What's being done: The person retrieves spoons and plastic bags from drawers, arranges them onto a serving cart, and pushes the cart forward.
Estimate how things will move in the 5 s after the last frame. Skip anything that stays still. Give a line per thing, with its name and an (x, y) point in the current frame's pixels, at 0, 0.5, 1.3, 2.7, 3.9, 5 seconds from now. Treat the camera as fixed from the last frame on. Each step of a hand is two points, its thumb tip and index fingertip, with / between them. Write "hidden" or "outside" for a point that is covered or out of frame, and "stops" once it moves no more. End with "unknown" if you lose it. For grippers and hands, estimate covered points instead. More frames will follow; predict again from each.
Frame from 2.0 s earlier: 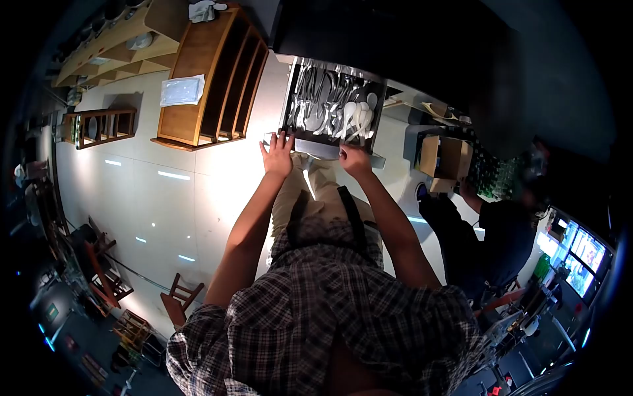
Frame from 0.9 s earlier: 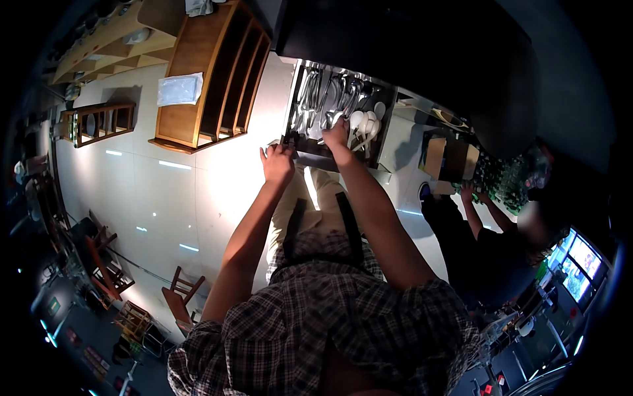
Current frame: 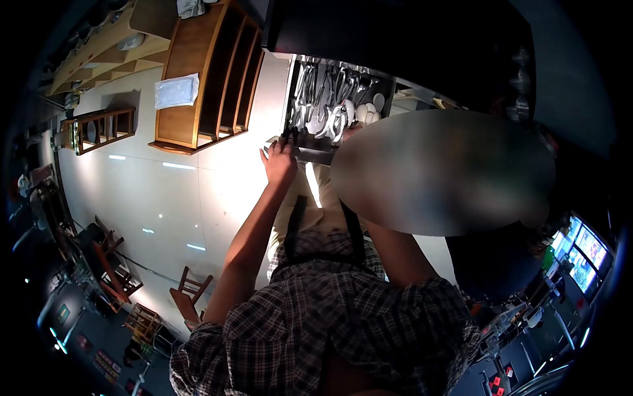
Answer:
metal cutlery drawer: (335, 111) (335, 111) (335, 111) (335, 111) (336, 78) (306, 106)
white soup spoon: (348, 114) (328, 124) (303, 131) (305, 124) (252, 132) (174, 189)
white soup spoon: (371, 118) (371, 118) (364, 116) (310, 120) (255, 129) (189, 173)
left hand: (290, 157)/(289, 140) (310, 149)/(311, 129) (295, 151)/(294, 138) (307, 146)/(309, 137) (263, 154)/(262, 145) (199, 197)/(193, 185)
right hand: (342, 127)/(345, 128) (314, 136)/(314, 137) (357, 135)/(358, 133) (309, 150)/(304, 131) (343, 85)/(344, 83) (187, 179)/(195, 153)

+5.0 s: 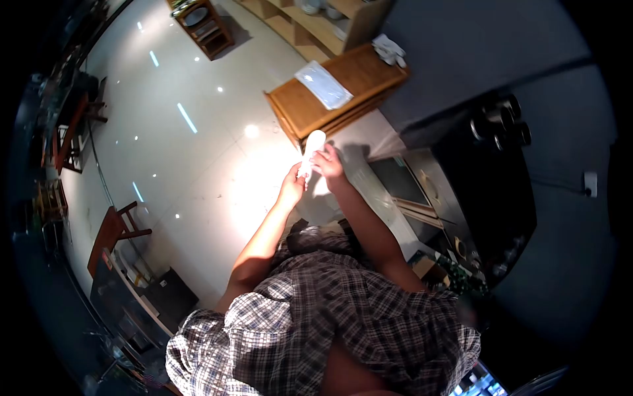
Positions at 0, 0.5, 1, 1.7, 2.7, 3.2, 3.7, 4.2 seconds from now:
white soup spoon: (312, 152) (193, 113) hidden hidden outside outside outside outside
white soup spoon: (313, 151) (194, 113) hidden hidden outside outside outside outside
left hand: (302, 172)/(302, 160) (197, 138)/(199, 127) (168, 76)/(168, 71) (138, 43)/(137, 41) outside outside outside outside
right hand: (312, 154)/(323, 144) (228, 108)/(230, 103) (174, 65)/(172, 61) (142, 35)/(142, 36) outside outside outside outside

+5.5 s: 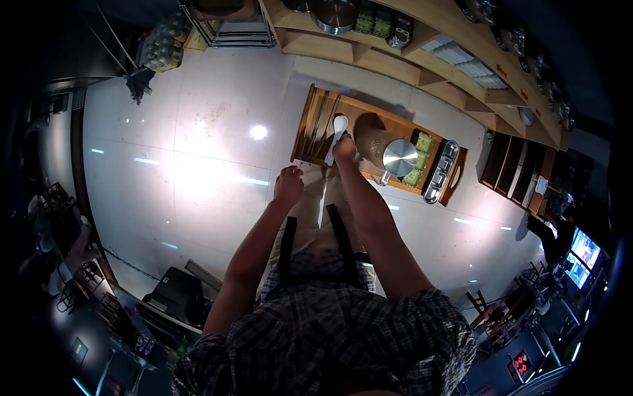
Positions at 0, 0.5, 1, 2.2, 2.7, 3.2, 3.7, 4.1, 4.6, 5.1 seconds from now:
clear pitcher with steel lid: (393, 155) (393, 155) (393, 155) (392, 154) (410, 158) stops
left hand: (300, 181)/(300, 174) (298, 181)/(299, 174) (294, 177)/(294, 170) (363, 172)/(362, 144) (398, 170)/(392, 143) (365, 164)/(362, 144) (336, 158)/(335, 151) (332, 158)/(334, 150) (334, 156)/(336, 148) (336, 151)/(332, 146)
right hand: (338, 141)/(341, 139) (336, 140)/(342, 136) (328, 140)/(342, 132) (377, 180)/(404, 162) (393, 184)/(419, 162) (365, 186)/(367, 177) (333, 150)/(338, 149) (333, 148)/(336, 148) (333, 148)/(334, 139) (334, 143)/(338, 139)

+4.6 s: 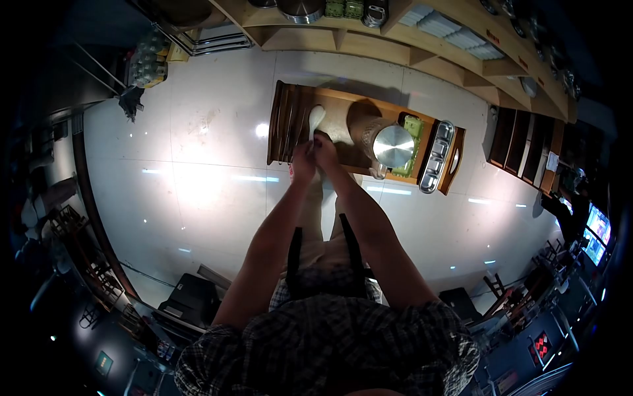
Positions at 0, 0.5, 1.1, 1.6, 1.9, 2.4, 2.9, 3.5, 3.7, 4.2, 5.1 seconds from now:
left hand: (312, 153)/(313, 144) (313, 147)/(308, 142) (314, 147)/(308, 136) (317, 139)/(312, 131) (319, 143)/(308, 130) (325, 146)/(315, 130) (322, 148)/(313, 133) (315, 151)/(314, 135) (316, 151)/(314, 136) (310, 159)/(314, 147) (309, 174)/(308, 154)
right hand: (311, 144)/(312, 134) (311, 139)/(315, 134) (315, 132)/(318, 125) (312, 133)/(318, 131) (316, 136)/(321, 134) (318, 138)/(321, 136) (326, 132)/(335, 122) (322, 131)/(331, 120) (322, 133)/(329, 125) (330, 147)/(330, 143) (351, 191)/(349, 184)

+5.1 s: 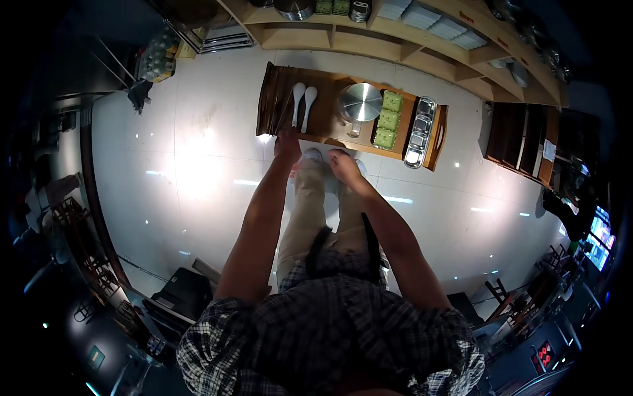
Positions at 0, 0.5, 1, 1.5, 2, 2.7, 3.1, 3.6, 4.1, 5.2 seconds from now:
left hand: (294, 145)/(294, 127) (294, 149)/(295, 129) (295, 150)/(296, 133) (299, 153)/(301, 134) (372, 182)/(375, 179) (509, 186)/(512, 181) (542, 180)/(547, 176) (559, 204)/(561, 203) (568, 192)/(571, 189) (567, 196)/(570, 191)
right hand: (332, 157)/(330, 152) (316, 151)/(313, 147) (323, 156)/(321, 153) (341, 169)/(340, 167) (408, 178)/(405, 175) (510, 222)/(503, 222) (537, 222)/(539, 221) (540, 241)/(542, 242) (567, 211)/(570, 210) (567, 171)/(569, 163)

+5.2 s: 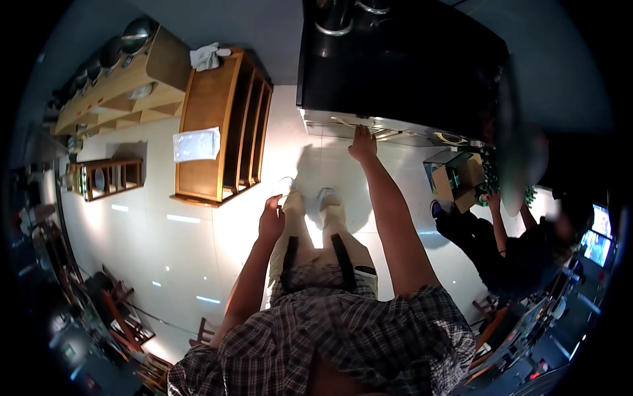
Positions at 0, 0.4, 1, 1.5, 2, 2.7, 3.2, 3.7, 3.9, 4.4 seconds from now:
metal cutlery drawer: (358, 121) (359, 132) (358, 143) (360, 161) stops
steel spoon: hidden hidden hidden hidden hidden (381, 137) (381, 137) (381, 137) (381, 147) (376, 156)
left hand: (278, 209)/(280, 195) (293, 214)/(293, 192) (329, 176)/(331, 154) (326, 208)/(329, 192) (333, 191)/(331, 182) (364, 167)/(367, 156) (359, 168)/(358, 161) (355, 166)/(356, 161) (355, 165)/(356, 161) (364, 165)/(366, 160)
right hand: (352, 145)/(359, 125) (353, 167)/(355, 152) (373, 174)/(376, 159) (368, 209)/(369, 195) (365, 180)/(365, 174) (378, 171)/(378, 166) (374, 165)/(376, 162) (371, 161)/(371, 157) (373, 155)/(375, 152) (380, 150)/(378, 148)

